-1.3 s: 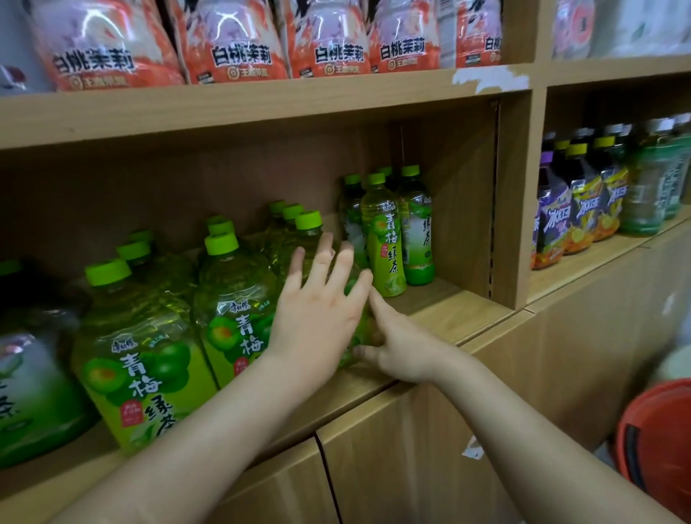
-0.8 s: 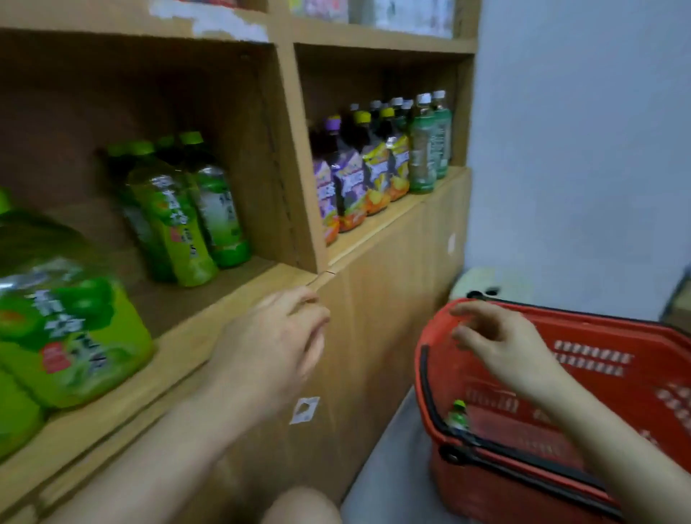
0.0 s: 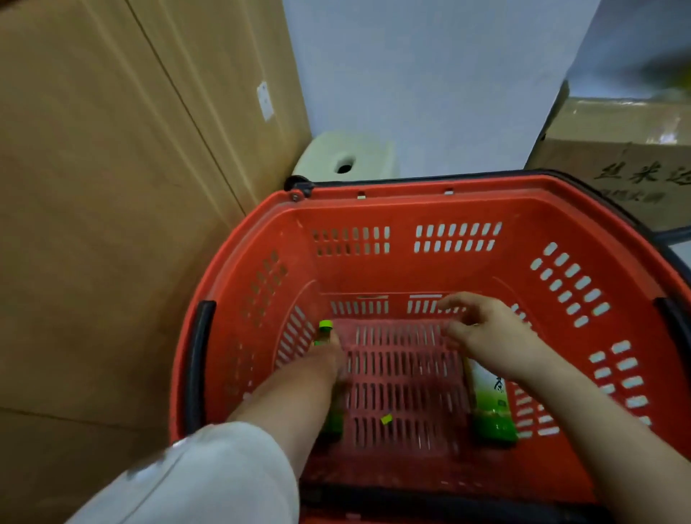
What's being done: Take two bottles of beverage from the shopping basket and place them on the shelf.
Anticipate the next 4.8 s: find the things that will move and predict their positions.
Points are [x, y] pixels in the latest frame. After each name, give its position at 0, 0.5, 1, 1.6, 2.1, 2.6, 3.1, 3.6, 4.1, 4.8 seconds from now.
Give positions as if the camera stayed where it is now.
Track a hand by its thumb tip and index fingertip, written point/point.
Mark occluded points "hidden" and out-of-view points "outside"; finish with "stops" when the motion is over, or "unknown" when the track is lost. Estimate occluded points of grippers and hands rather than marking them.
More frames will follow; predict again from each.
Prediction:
small green tea bottle with green cap: [329, 384] [450, 356] [550, 379] [577, 385] outside outside hidden hidden hidden hidden
small green tea bottle with green cap: [488, 387] [488, 387] [485, 388] [446, 367] [479, 369] hidden hidden hidden hidden hidden
left hand: [343, 364]/[327, 334] [469, 372]/[451, 293] [508, 375]/[474, 336] [456, 389]/[451, 320] [537, 382]/[479, 278] unknown
right hand: [447, 323]/[435, 308] [453, 320]/[485, 293] [509, 350]/[560, 303] [542, 355]/[584, 309] [663, 398]/outside unknown

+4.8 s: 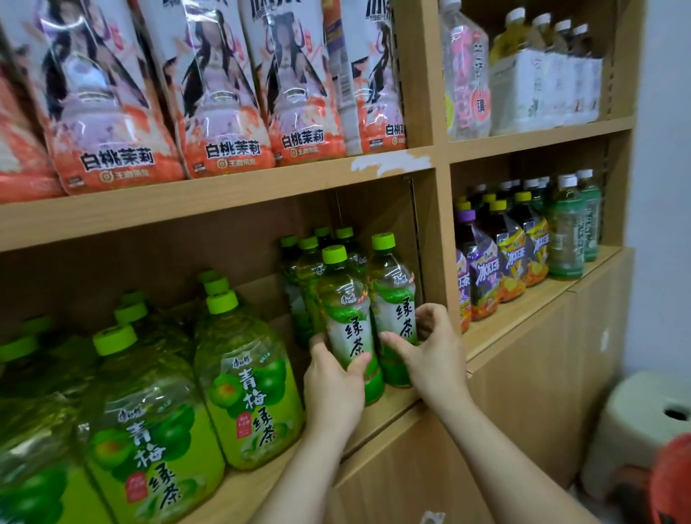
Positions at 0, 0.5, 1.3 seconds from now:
small green tea bottle with green cap: [393, 311] [384, 302] [378, 296]
small green tea bottle with green cap: [350, 326] [347, 315] [342, 311]
left hand: [367, 351]/[329, 331] [366, 351]/[319, 317] [363, 346]/[321, 321]
right hand: [381, 334]/[411, 314] [385, 324]/[406, 311] [383, 331]/[397, 313]

